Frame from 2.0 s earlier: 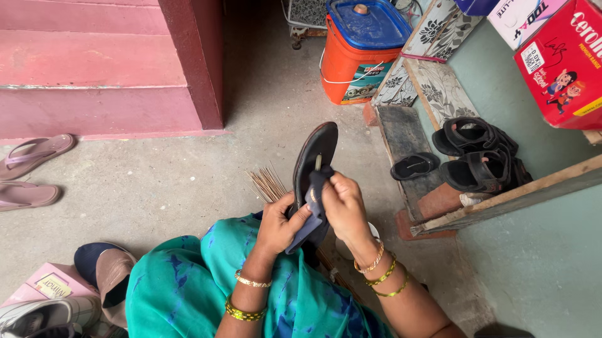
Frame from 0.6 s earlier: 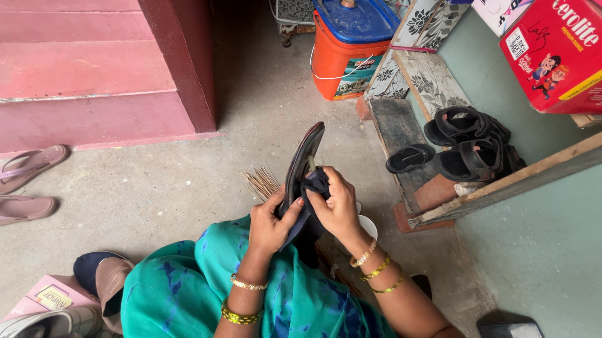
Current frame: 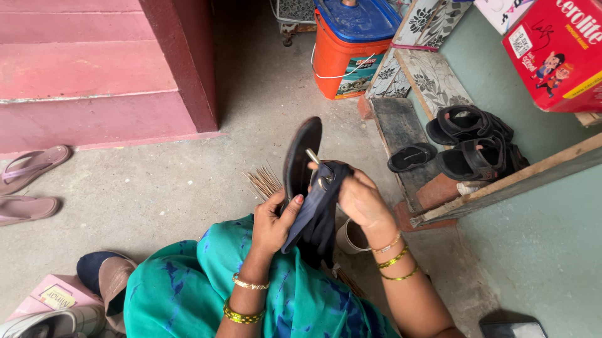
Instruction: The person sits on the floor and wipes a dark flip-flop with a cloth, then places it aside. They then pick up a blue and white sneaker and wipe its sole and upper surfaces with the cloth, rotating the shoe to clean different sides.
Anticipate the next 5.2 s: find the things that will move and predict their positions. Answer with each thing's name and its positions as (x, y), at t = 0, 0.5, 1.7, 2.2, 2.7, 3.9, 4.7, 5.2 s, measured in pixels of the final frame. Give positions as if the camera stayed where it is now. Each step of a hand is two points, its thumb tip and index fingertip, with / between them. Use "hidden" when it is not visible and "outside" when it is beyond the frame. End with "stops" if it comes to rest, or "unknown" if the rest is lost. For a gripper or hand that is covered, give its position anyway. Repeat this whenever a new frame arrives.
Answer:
dark flip-flop: (305, 178) (309, 184) (276, 163) (246, 172) (263, 158) (259, 173) (262, 188) (263, 187)
dark cloth: (325, 221) (336, 203) (289, 191) (280, 237) (289, 194) (309, 185) (288, 199) (296, 172)
left hand: (300, 199)/(299, 194) (303, 206)/(300, 203) (278, 196)/(279, 195) (241, 188)/(263, 193) (265, 188)/(273, 195) (252, 190)/(272, 193) (242, 192)/(275, 183) (240, 190)/(285, 198)
right hand: (341, 175)/(323, 175) (337, 176)/(329, 185) (279, 201)/(285, 165) (277, 251)/(270, 215) (288, 184)/(285, 173) (324, 161)/(301, 167) (287, 217)/(278, 175) (290, 153)/(291, 153)

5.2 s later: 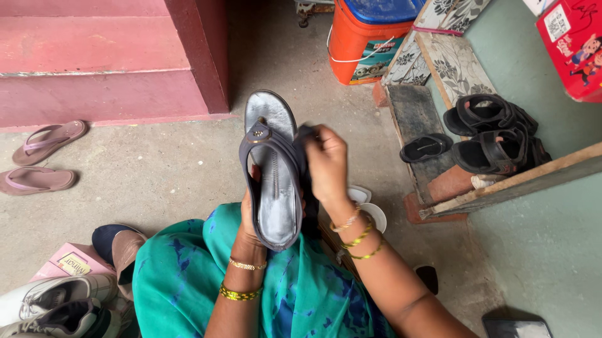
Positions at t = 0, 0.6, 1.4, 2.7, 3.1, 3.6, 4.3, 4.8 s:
dark flip-flop: (273, 169) (268, 163) (246, 146) (243, 150) (264, 138) (245, 159) (320, 164) (249, 169)
dark cloth: (307, 155) (318, 159) (288, 156) (263, 190) (279, 145) (326, 181) (349, 144) (332, 223)
left hand: (249, 171)/(294, 181) (248, 171)/(272, 158) (238, 172)/(270, 169) (231, 168)/(263, 167) (265, 164)/(275, 155) (265, 171)/(266, 160) (302, 210)/(274, 162) (275, 177)/(278, 179)
right hand: (302, 135)/(302, 135) (332, 153)/(308, 148) (244, 189)/(250, 152) (264, 278)/(273, 222) (266, 178)/(265, 145) (354, 174)/(330, 162) (368, 167)/(360, 141) (331, 194)/(327, 200)

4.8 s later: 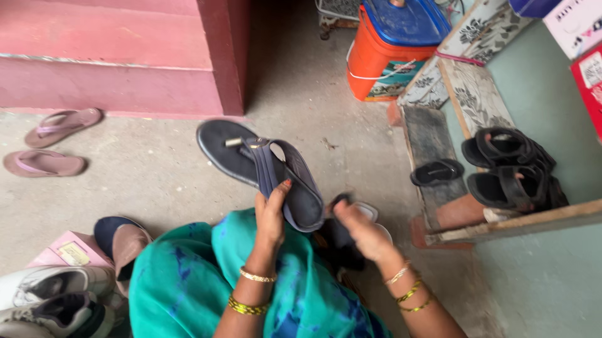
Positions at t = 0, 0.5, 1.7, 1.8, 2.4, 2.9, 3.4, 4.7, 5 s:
dark flip-flop: (263, 174) (186, 107) (420, 182) (417, 196) (418, 193) (434, 183) (438, 189) (430, 187) (430, 187)
dark cloth: (340, 235) (284, 181) (336, 218) (338, 224) (356, 242) (373, 220) (383, 231) (376, 194) (367, 230)
left hand: (289, 185)/(291, 187) (232, 183)/(239, 179) (311, 238)/(300, 222) (316, 238)/(302, 227) (362, 232)/(350, 225) (374, 217)/(371, 207) (391, 220)/(388, 215) (343, 236)/(343, 235) (357, 260)/(363, 262)
right hand: (341, 205)/(336, 211) (241, 101)/(241, 106) (397, 189)/(393, 192) (396, 200)/(393, 204) (398, 201)/(393, 203) (416, 182)/(410, 182) (418, 198)/(405, 202) (414, 180)/(414, 181) (367, 209)/(376, 196)

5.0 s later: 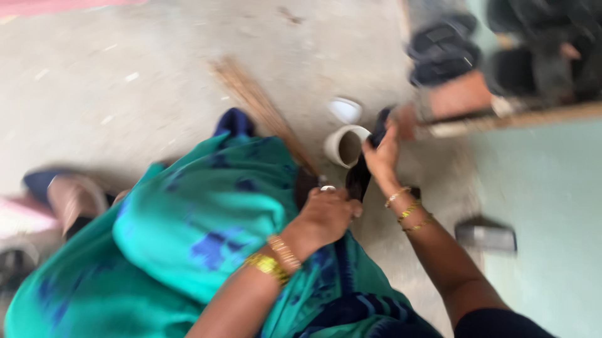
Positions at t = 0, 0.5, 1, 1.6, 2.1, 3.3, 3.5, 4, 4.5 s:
dark cloth: (362, 169) hidden hidden hidden hidden (369, 178) (387, 155) (164, 138) (194, 151)
left hand: (348, 217)/(356, 215) (359, 187)/(361, 184) (362, 190)/(364, 182) (357, 151)/(349, 144) (354, 206)/(351, 187) (354, 180)/(353, 170) (341, 180)/(339, 163) (173, 224)/(136, 214) outside
right hand: (363, 131)/(376, 112) (351, 165)/(350, 154) (347, 158)/(348, 146) (351, 152)/(355, 140) (351, 159)/(352, 146) (389, 160)/(392, 151) (389, 152)/(396, 142) (285, 148)/(282, 122) (163, 119)/(133, 68)

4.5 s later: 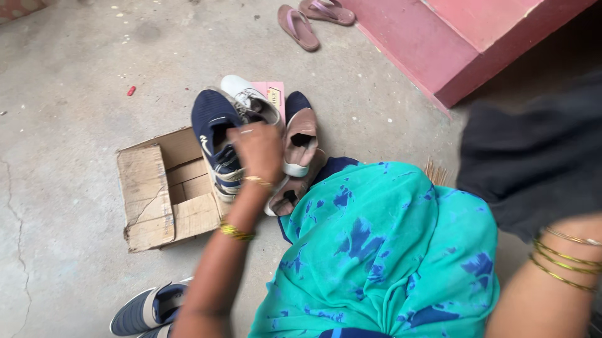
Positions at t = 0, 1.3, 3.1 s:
dark cloth: (531, 169) (501, 160) (527, 145)
blue and white slip-on sneaker with grey strap: (150, 308) (150, 308) (127, 253)
blue and white slip-on sneaker with grey strap: (158, 333) (158, 333) (123, 287)
navy knit sneaker: (216, 130) (379, 104) (380, 118)
left hand: (269, 138)/(266, 138) (389, 133)/(392, 133) (193, 252)/(168, 266)
right hand: (566, 150)/(587, 131) (542, 126)/(542, 109) outside

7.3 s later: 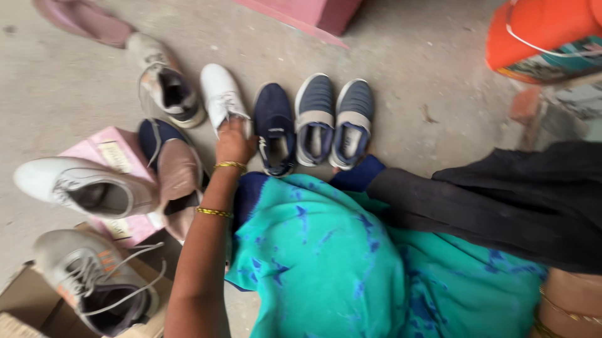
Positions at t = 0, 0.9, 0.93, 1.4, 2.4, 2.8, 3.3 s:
dark cloth: hidden hidden hidden hidden (354, 277) (343, 303) (438, 249)
blue and white slip-on sneaker with grey strap: (352, 122) (356, 126) (357, 126) (381, 116) (286, 220) (270, 214) (352, 148)
left hand: (254, 139)/(241, 122) (343, 160)/(344, 149) (345, 156)/(345, 144) (398, 171)/(379, 126) (284, 247)/(266, 257) (256, 235)/(272, 194) (361, 209)/(337, 179)

